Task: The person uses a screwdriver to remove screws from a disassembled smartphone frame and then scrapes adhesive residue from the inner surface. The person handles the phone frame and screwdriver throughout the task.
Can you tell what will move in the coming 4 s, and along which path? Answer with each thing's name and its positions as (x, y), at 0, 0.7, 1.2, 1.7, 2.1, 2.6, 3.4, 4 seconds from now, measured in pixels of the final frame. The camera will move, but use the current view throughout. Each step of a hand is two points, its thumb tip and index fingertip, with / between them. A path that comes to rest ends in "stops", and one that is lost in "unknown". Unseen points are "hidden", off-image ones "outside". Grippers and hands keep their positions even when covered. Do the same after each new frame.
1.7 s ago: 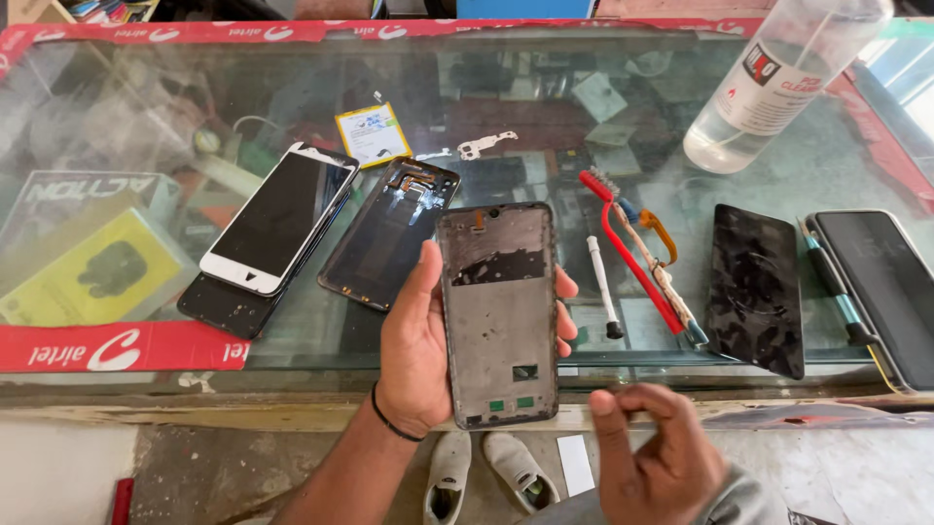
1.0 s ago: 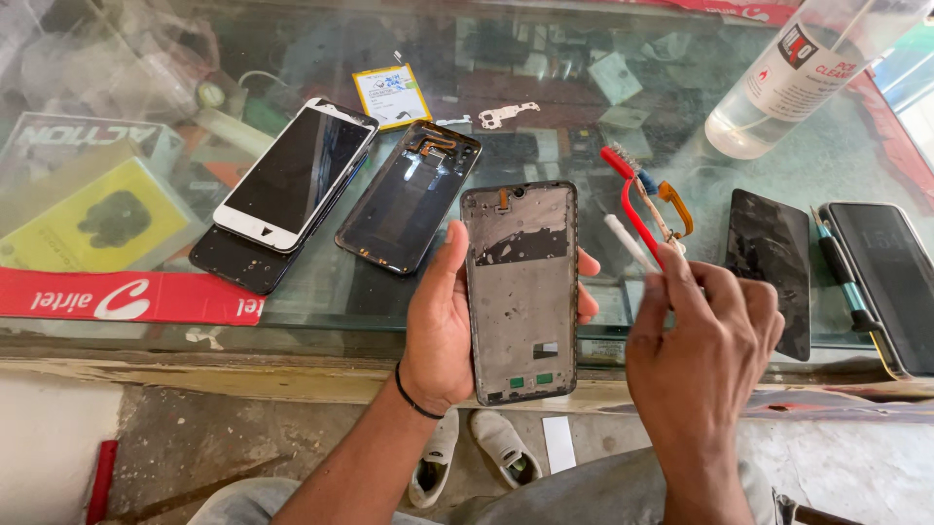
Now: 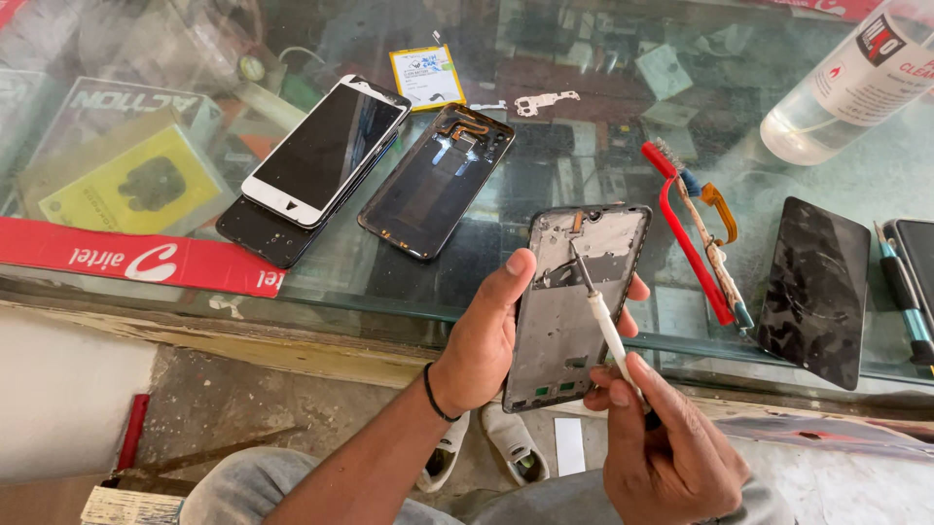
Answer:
disassembled smartphone frame: (572, 306) (573, 324) (573, 322) (577, 329) stops
white-handled screwdriver: (606, 324) (594, 326) (583, 328) (585, 332) (587, 329) (584, 332) (570, 339) (581, 334)
left hand: (516, 249)/(617, 256) (528, 253)/(599, 229) (516, 242)/(594, 223) (518, 241)/(596, 226) (514, 242)/(595, 229) (516, 239)/(596, 229) (516, 241)/(599, 233) (521, 243)/(604, 234)
right hand: (624, 374)/(634, 351) (613, 377)/(632, 350) (603, 383)/(625, 359) (607, 379)/(624, 356) (606, 376)/(626, 354) (602, 378)/(626, 356) (589, 382)/(608, 357) (603, 378)/(624, 355)

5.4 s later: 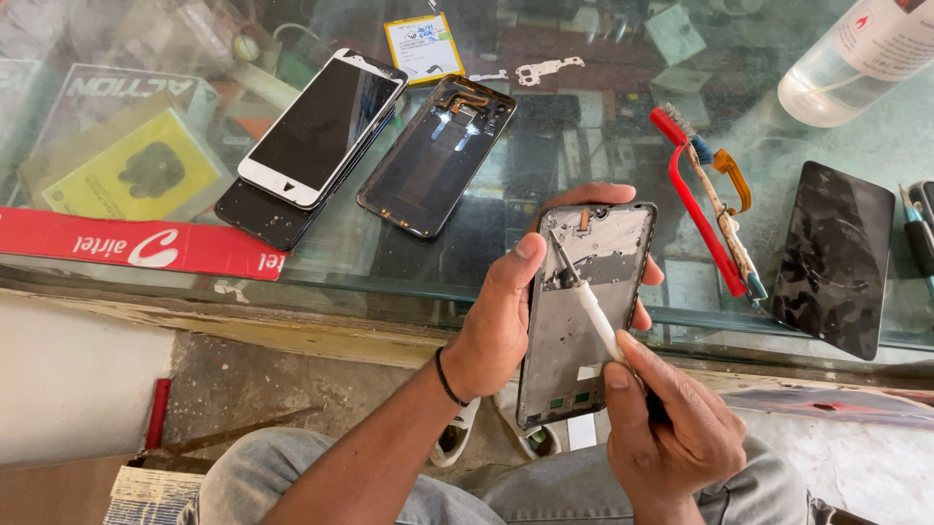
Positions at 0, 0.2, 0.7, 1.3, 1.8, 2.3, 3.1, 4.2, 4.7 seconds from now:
white-handled screwdriver: (595, 312) (590, 319) (592, 319) (605, 308) (608, 311) (613, 308) (627, 298) (631, 301) (622, 307)
right hand: (621, 358)/(639, 337) (615, 361)/(638, 339) (619, 358)/(639, 338) (628, 353)/(651, 333) (633, 355)/(654, 336) (641, 353)/(662, 331) (646, 346)/(668, 325) stops

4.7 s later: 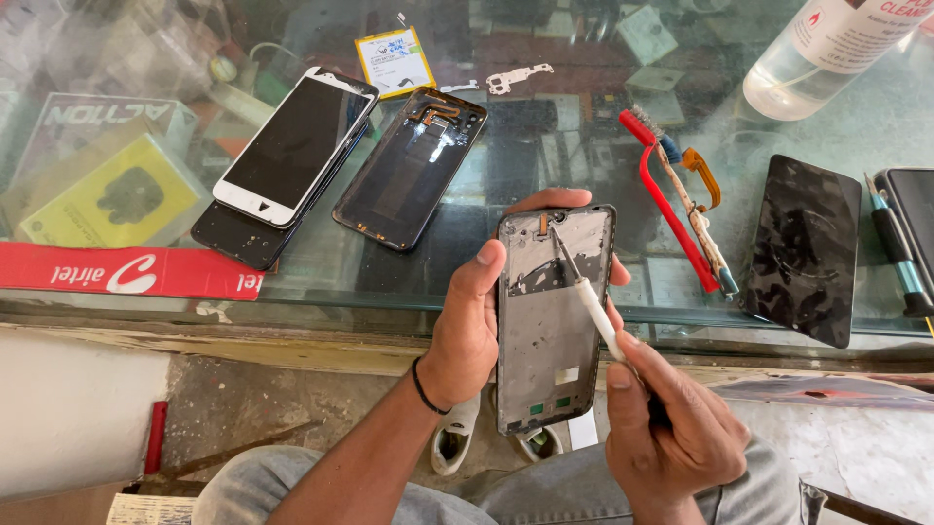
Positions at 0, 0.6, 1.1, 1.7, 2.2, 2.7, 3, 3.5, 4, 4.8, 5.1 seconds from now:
right hand: (625, 353)/(645, 330) (616, 354)/(638, 331) (618, 353)/(635, 329) (614, 359)/(630, 335) (618, 354)/(635, 334) (616, 360)/(636, 337) (615, 360)/(632, 336) (630, 362)/(648, 342) (618, 363)/(640, 344) (609, 362)/(629, 344) (608, 360)/(626, 345)

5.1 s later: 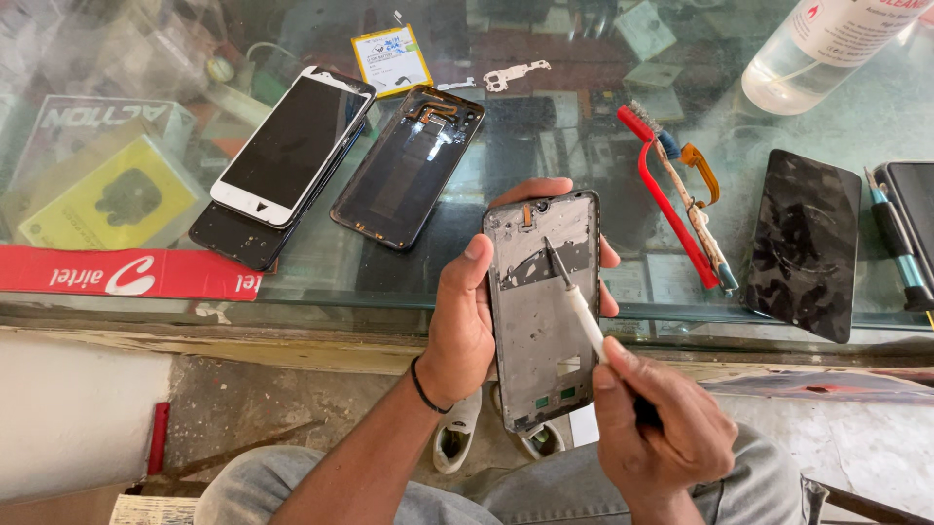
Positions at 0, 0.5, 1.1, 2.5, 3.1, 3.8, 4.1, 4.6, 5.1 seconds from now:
disassembled smartphone frame: (544, 306) (545, 302) (592, 282) (587, 271) (585, 270) (566, 268) (564, 266) (580, 277) (576, 277)
white-handled screwdriver: (587, 318) (587, 328) (667, 316) (677, 283) (676, 279) (709, 276) (685, 279) (704, 277) (691, 283)
left hand: (473, 231)/(562, 194) (473, 228)/(559, 187) (544, 275)/(529, 165) (567, 276)/(557, 231) (568, 274)/(554, 225) (568, 261)/(539, 225) (568, 262)/(536, 228) (584, 281)/(553, 239) (589, 275)/(540, 177)
right hand: (608, 357)/(627, 342) (619, 365)/(633, 345) (606, 374)/(642, 352) (627, 335)/(664, 304) (620, 338)/(663, 309) (640, 324)/(671, 317) (640, 331)/(669, 330) (642, 329)/(677, 339) (632, 325)/(658, 339)

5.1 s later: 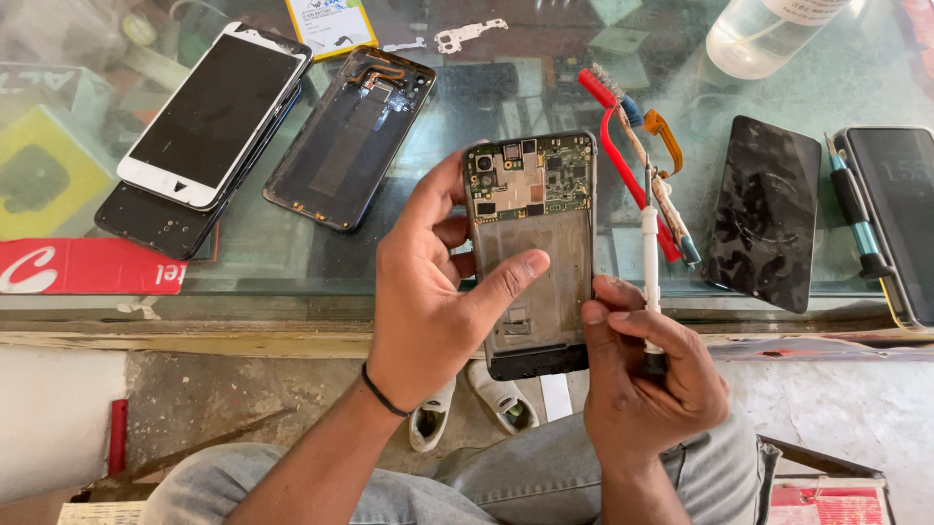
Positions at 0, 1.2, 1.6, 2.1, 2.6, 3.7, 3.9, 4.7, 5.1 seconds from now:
disassembled smartphone frame: (534, 255) (523, 261) (524, 259) (522, 260) (514, 261) (464, 281) (459, 284) (475, 279) (467, 284)
white-handled screwdriver: (651, 257) (638, 281) (638, 281) (636, 287) (626, 286) (582, 317) (583, 319) (595, 295) (588, 303)
left hand: (546, 253)/(492, 147) (551, 276)/(572, 218) (555, 281)/(579, 220) (549, 280)/(577, 214) (543, 266)/(544, 202) (509, 251)/(427, 191) (502, 257)/(425, 195) (511, 255)/(426, 180) (506, 253)/(426, 185)
right hand: (593, 302)/(619, 316) (585, 321)/(604, 335) (587, 320)/(603, 334) (584, 326)/(601, 340) (572, 319)/(592, 340) (530, 341)/(550, 365) (532, 341)/(550, 367) (542, 345)/(568, 362) (533, 345)/(561, 363)

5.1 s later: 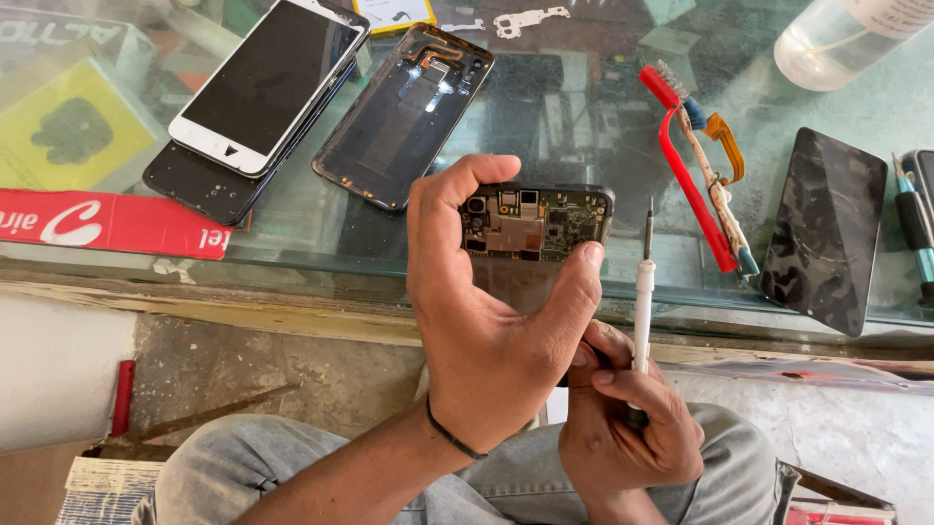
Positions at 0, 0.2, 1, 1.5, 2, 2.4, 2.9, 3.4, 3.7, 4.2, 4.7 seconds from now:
disassembled smartphone frame: (527, 280) (523, 278) (561, 265) (563, 271) (561, 270) (563, 269) (564, 274) (577, 285) (576, 280) stops
white-handled screwdriver: (642, 309) (639, 308) (662, 265) (754, 286) (757, 193) (660, 204) (659, 208) (668, 214) (662, 209) stops
left hand: (583, 252)/(510, 177) (581, 247)/(508, 188) (555, 219)/(553, 124) (550, 234)/(547, 159) (549, 227)/(535, 152) (550, 229)/(536, 161) (553, 246)/(570, 187) (561, 239)/(576, 169) (560, 239)/(582, 157) (561, 238)/(584, 163) (558, 244)/(601, 178)
right hand: (579, 346)/(609, 367) (576, 344)/(607, 367) (611, 311)/(636, 318) (774, 361)/(790, 297) (762, 206)/(762, 200) (651, 227)/(651, 218) (637, 242)/(653, 223) (639, 249)/(660, 227) (640, 249)/(656, 231) (648, 248)/(657, 233) (666, 256)/(666, 226)

